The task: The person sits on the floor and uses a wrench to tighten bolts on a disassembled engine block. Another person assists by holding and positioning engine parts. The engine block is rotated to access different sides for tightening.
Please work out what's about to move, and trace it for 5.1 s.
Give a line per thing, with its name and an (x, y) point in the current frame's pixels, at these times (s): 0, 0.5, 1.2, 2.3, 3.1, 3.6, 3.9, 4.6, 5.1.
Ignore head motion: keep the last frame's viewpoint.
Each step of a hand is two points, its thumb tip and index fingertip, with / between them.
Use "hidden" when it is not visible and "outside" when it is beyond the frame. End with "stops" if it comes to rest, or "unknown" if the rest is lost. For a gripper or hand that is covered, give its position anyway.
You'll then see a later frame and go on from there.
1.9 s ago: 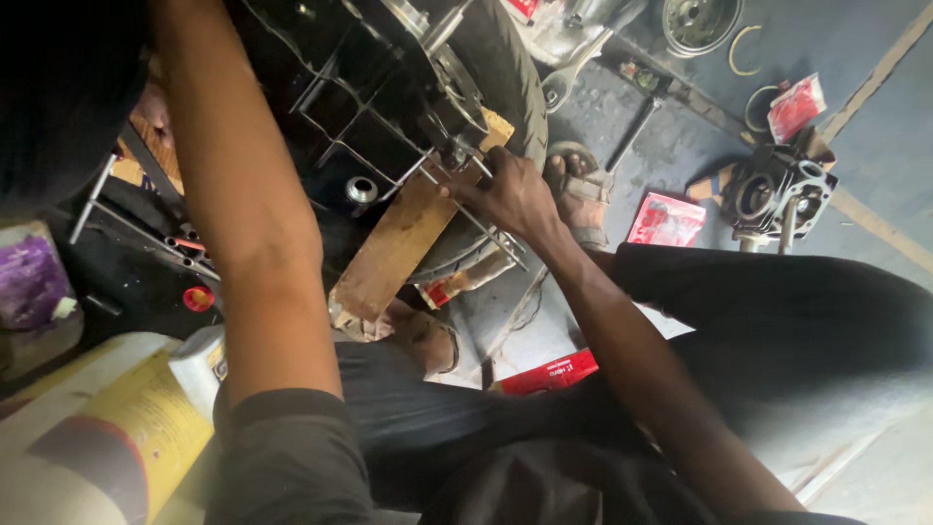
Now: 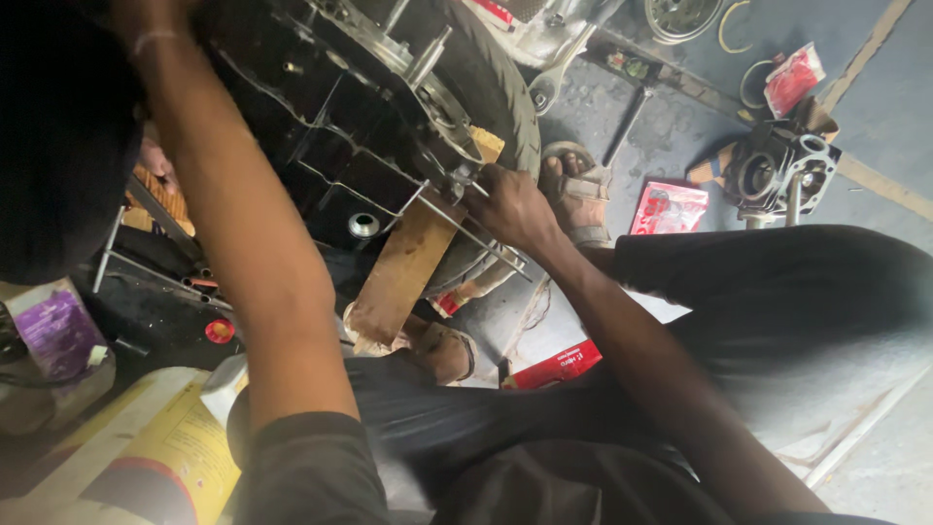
black engine block with long studs: (347, 117) (342, 116) (326, 115) (343, 127) (343, 123) (344, 113) stops
right hand: (466, 190)/(482, 184) (464, 188)/(484, 181) (441, 185)/(470, 183) (451, 186)/(469, 179) (449, 187)/(470, 180) (453, 181)/(472, 175) (455, 181)/(481, 182) (451, 181)/(480, 182) (456, 190)/(459, 180)

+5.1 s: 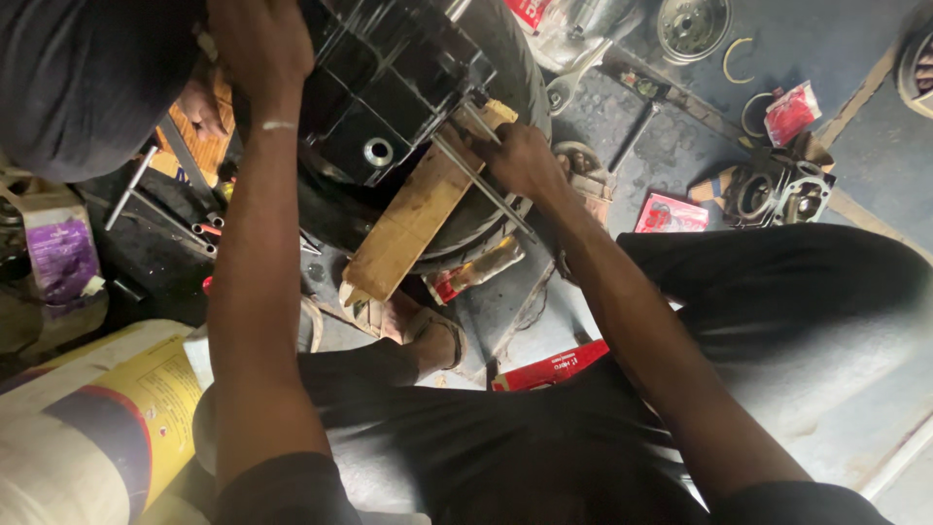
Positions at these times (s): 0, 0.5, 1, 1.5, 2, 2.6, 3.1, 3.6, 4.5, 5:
black engine block with long studs: (382, 66) (379, 67) (375, 68) (376, 69) (374, 72) (361, 67) (356, 77) (364, 76) stops
right hand: (474, 157)/(477, 150) (472, 150)/(495, 154) (468, 152)/(488, 150) (469, 147)/(494, 154) (465, 156)/(486, 156) (460, 150)/(483, 156) (458, 156)/(475, 155) (464, 156)/(485, 158) stops

